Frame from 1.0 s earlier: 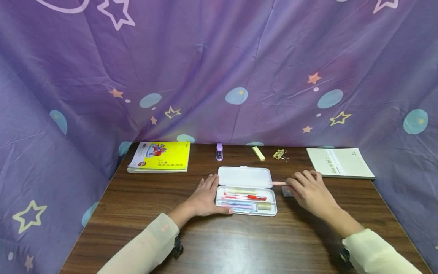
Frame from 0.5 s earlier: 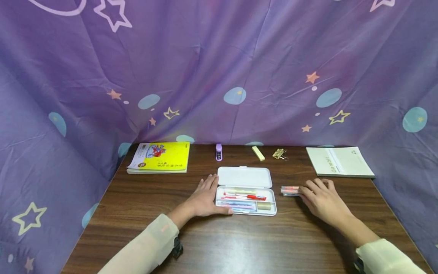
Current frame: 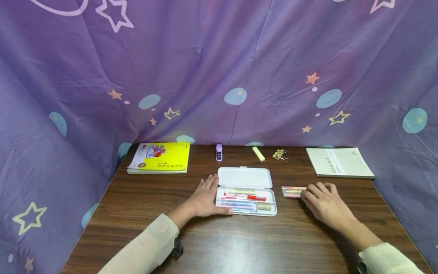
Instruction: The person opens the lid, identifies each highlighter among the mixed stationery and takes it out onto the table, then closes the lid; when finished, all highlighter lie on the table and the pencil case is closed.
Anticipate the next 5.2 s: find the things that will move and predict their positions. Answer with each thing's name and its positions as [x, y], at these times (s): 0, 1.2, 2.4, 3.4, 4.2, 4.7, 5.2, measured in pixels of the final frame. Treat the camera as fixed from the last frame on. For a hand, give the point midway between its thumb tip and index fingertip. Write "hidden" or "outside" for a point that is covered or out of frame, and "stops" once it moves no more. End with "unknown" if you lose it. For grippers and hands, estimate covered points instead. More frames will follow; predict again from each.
right hand: [307, 196] [307, 197] [280, 190] [254, 193] [249, 192] [252, 192] [255, 197]

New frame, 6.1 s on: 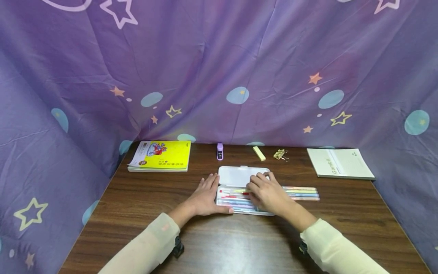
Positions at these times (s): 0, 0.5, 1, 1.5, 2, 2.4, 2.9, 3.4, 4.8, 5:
pale yellow highlighter: [243, 193] [256, 191] [274, 192] [293, 196] [303, 202] stops
right hand: [255, 190] [264, 190] [283, 191] [301, 196] [309, 201] [310, 200] [309, 200] [306, 198] [250, 210] [249, 210]

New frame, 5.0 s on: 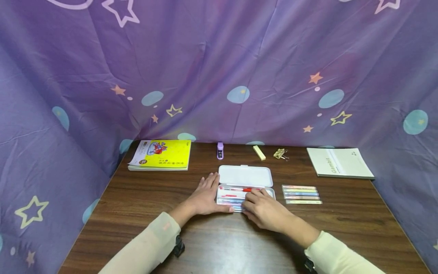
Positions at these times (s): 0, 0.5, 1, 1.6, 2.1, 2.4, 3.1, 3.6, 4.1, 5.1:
right hand: [249, 209] [247, 208] [246, 207] [248, 208] [247, 207] [247, 207] [248, 206] [248, 207] [246, 206] [245, 200]

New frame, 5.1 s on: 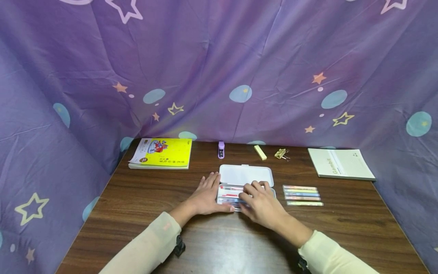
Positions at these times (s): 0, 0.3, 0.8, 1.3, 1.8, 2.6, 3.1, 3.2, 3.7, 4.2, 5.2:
blue highlighter: [240, 200] [244, 197] [258, 195] [275, 197] [292, 199] [308, 207] stops
right hand: [246, 200] [250, 198] [262, 195] [277, 195] [294, 199] [310, 206] [308, 205] [308, 205] [308, 204] [307, 203] [252, 200]

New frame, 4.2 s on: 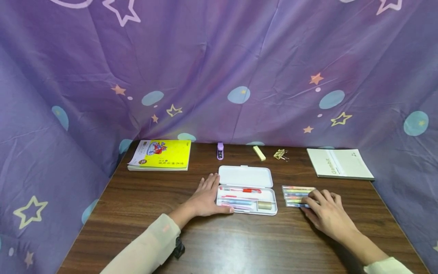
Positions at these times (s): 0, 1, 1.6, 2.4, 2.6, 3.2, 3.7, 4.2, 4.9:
lilac highlighter: [237, 208] [237, 208] [237, 208] [237, 207] [238, 207] [239, 204] [241, 201] [249, 197] [268, 197]
right hand: [306, 203] [251, 201] [247, 203] [247, 204] [248, 204] [252, 205] [253, 200] [255, 196] [276, 194]

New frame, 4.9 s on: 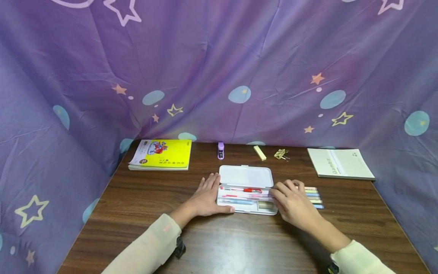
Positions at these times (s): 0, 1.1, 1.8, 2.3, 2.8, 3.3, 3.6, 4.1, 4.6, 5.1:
lilac highlighter: [269, 196] [304, 209] stops
right hand: [276, 194] [312, 208] [314, 208] [314, 209] [295, 200] [255, 198] [249, 200] [247, 202] stops

